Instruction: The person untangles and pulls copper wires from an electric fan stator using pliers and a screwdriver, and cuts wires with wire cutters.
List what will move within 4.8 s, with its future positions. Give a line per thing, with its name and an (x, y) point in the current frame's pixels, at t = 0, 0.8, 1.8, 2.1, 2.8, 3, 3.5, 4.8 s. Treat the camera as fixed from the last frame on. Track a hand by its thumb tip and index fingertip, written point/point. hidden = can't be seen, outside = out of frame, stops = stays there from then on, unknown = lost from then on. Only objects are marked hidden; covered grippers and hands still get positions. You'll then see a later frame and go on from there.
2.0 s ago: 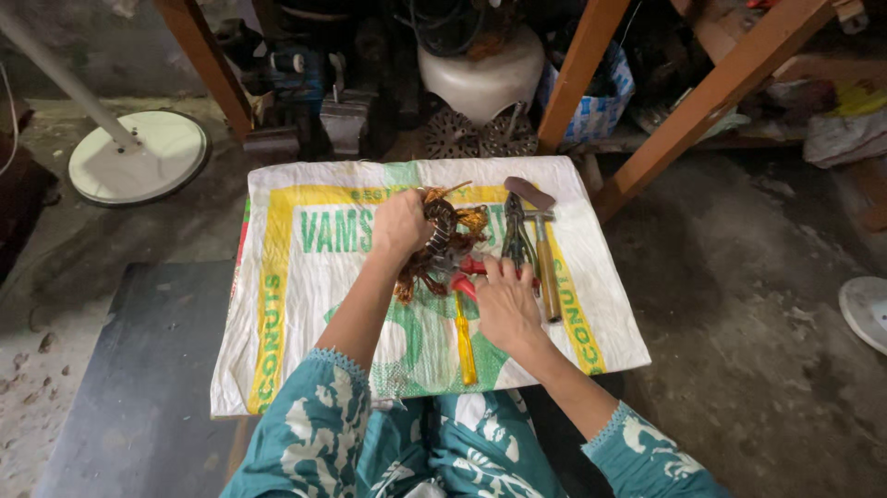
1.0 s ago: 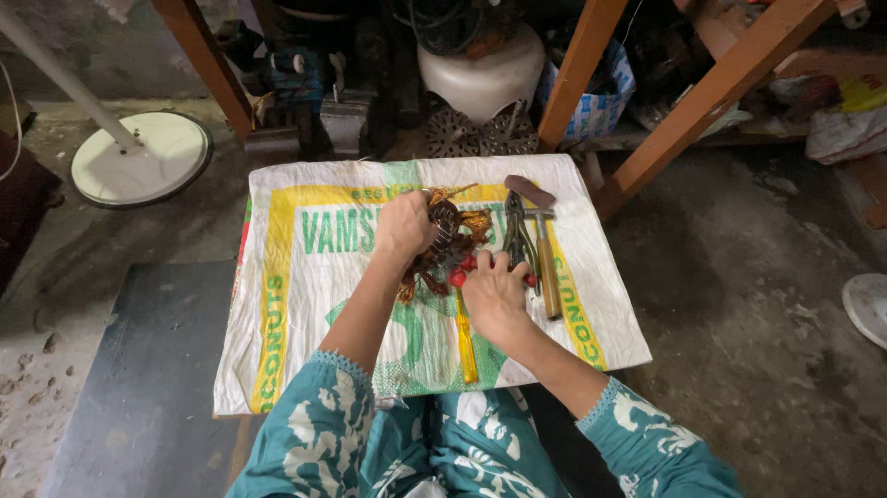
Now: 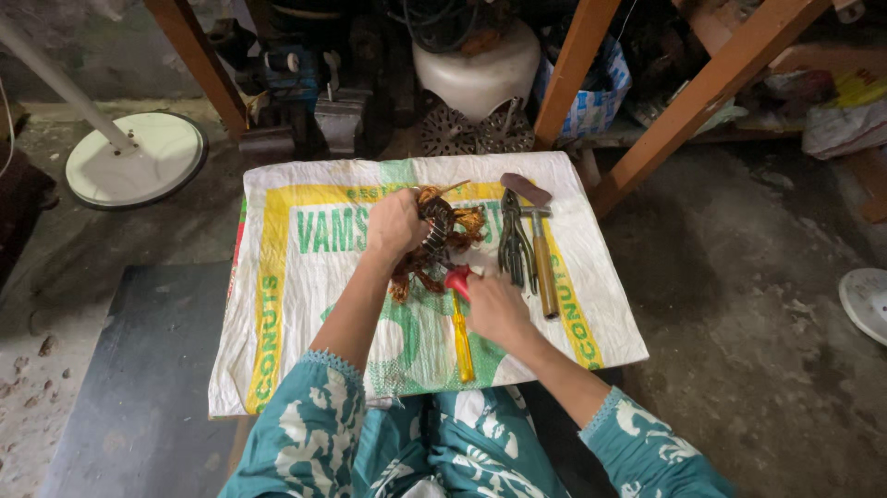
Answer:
left hand: (425, 222)/(415, 195) (407, 223)/(399, 195) (411, 221)/(408, 197) (412, 221)/(408, 197) (415, 222)/(418, 196) stops
right hand: (480, 301)/(478, 293) (486, 305)/(471, 298) (480, 287)/(480, 280) (477, 285)/(482, 278) (475, 286)/(482, 285) (477, 287)/(483, 285) (470, 283)/(484, 278) (484, 290)/(482, 287)

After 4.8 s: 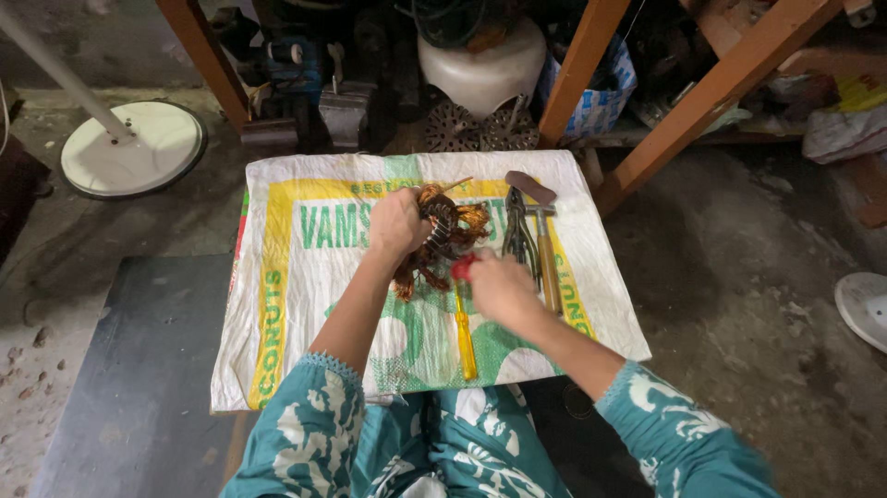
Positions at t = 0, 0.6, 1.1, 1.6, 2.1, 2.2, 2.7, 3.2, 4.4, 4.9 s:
left hand: (423, 222)/(421, 193) (422, 221)/(417, 191) (421, 219)/(421, 189) (415, 223)/(408, 203) (411, 221)/(409, 197) (412, 219)/(406, 196) (399, 221)/(391, 202) (405, 219)/(397, 199) (401, 212)/(392, 193) (402, 214)/(390, 194)
right hand: (489, 288)/(487, 285) (478, 291)/(485, 284) (475, 287)/(483, 287) (487, 299)/(487, 305) (501, 308)/(487, 305) (501, 306)/(489, 303) (495, 305)/(491, 286) (491, 300)/(489, 287) (490, 300)/(493, 306) (489, 298)/(488, 291)

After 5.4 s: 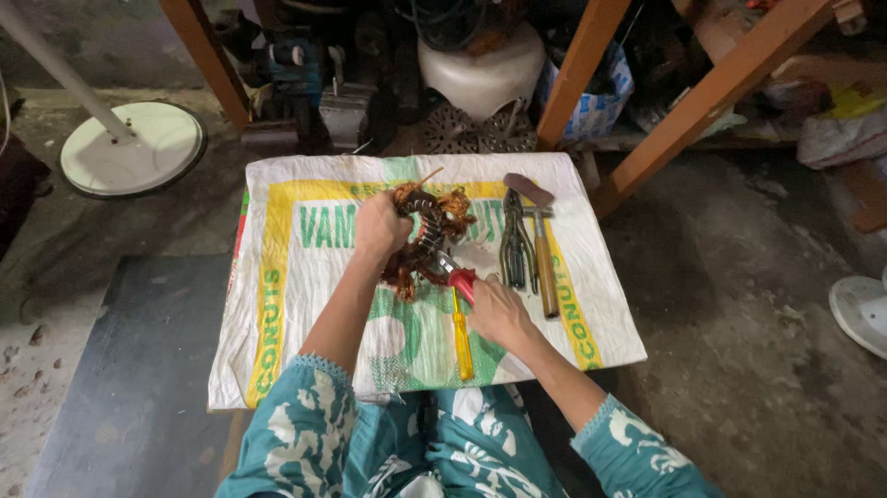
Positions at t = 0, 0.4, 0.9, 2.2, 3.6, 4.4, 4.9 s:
red-handled pliers: (466, 284) (470, 278) (471, 275) (477, 277) (475, 269) stops
left hand: (400, 223)/(393, 207) (406, 219)/(396, 194) (407, 226)/(406, 198) (412, 224)/(399, 198) (405, 225)/(412, 189) stops
right hand: (483, 311)/(483, 303) (490, 309)/(491, 294) (487, 305)/(490, 290) (488, 292)/(491, 299) (487, 290)/(487, 272) (481, 288)/(483, 279) (475, 285)/(477, 275)

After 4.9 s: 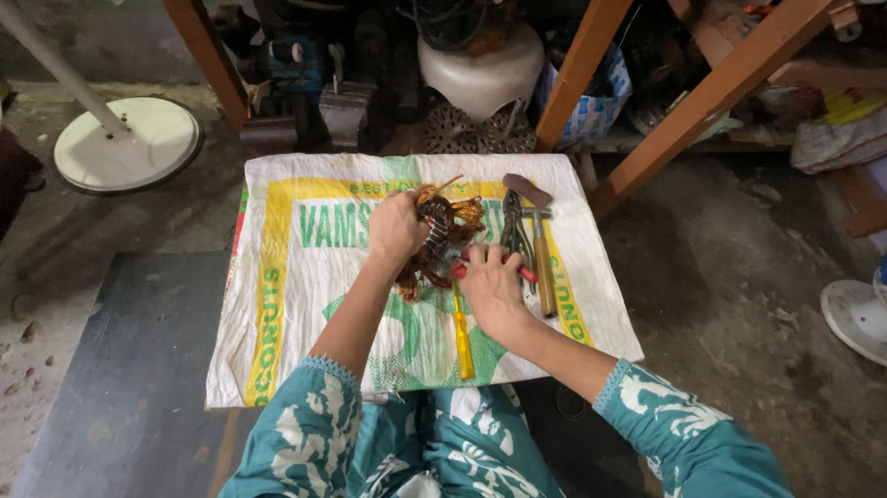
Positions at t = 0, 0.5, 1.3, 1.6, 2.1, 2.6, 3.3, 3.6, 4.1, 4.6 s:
red-handled pliers: (478, 267) (479, 269) (478, 271) (480, 275) (480, 274) (477, 271) (482, 272) (481, 273) (474, 281) (480, 287)
right hand: (479, 284)/(481, 274) (475, 288)/(484, 283) (483, 293)/(486, 286) (490, 298)/(491, 282) (486, 297)/(489, 288) (482, 293)/(484, 283) (483, 291)/(487, 280) (482, 289)/(488, 282) (490, 302)/(486, 295) (493, 310)/(481, 307)

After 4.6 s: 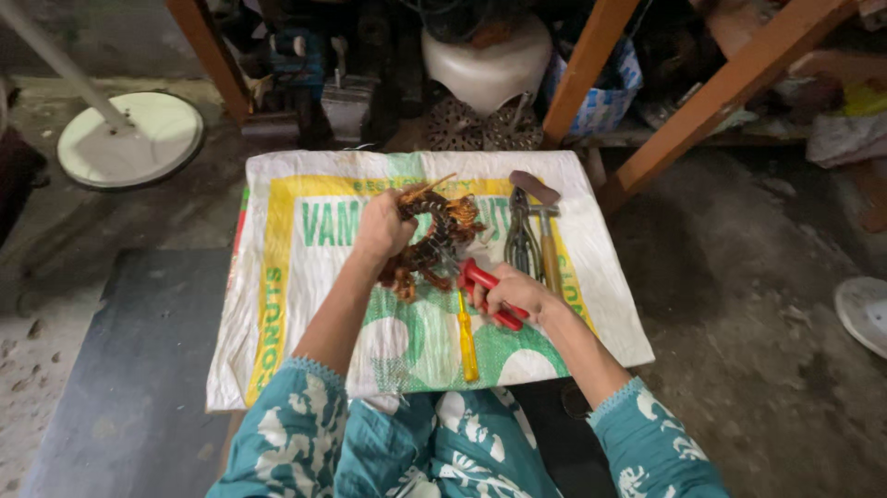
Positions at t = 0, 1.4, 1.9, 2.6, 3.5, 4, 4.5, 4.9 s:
red-handled pliers: (481, 286) (483, 270) stops
right hand: (494, 310)/(482, 307) (499, 307)/(499, 283) (493, 300)/(499, 283) (491, 287)/(496, 272) (491, 288)/(495, 275) (488, 285)/(492, 274) (487, 287)/(489, 273) (488, 288)/(492, 280)

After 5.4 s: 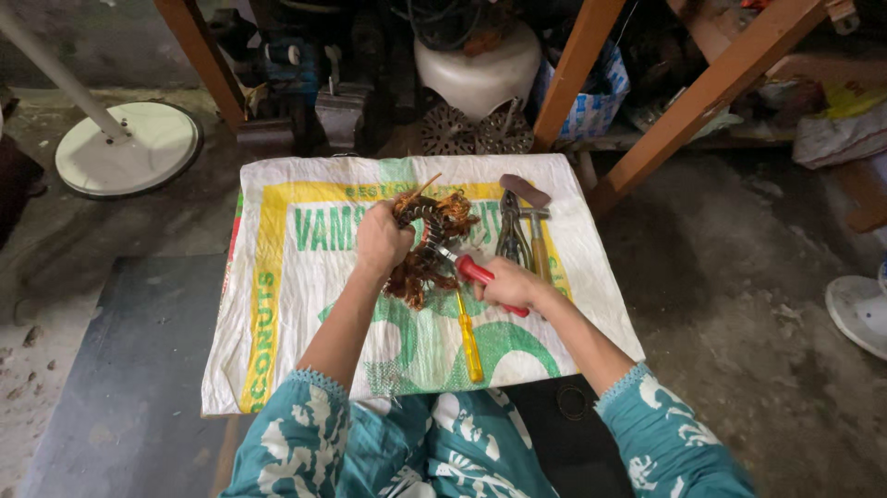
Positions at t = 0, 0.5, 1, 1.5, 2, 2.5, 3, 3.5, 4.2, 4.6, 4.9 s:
red-handled pliers: (477, 273) (469, 284) (467, 284) (480, 282) (486, 289) stops
left hand: (405, 226)/(400, 195) (405, 227)/(404, 190) (404, 225)/(403, 189) (404, 225)/(398, 204) (405, 222)/(399, 200) (409, 222)/(410, 191) (412, 225)/(418, 189) (403, 225)/(398, 200) stops
right hand: (492, 297)/(482, 296) (489, 303)/(478, 295) (473, 310)/(471, 306) (479, 300)/(492, 289) (435, 247)/(438, 241) (441, 252)/(439, 247) (439, 246)/(439, 251) (491, 238)/(489, 238) (440, 264)/(438, 240) (435, 264)/(427, 244) (436, 264)/(432, 247)

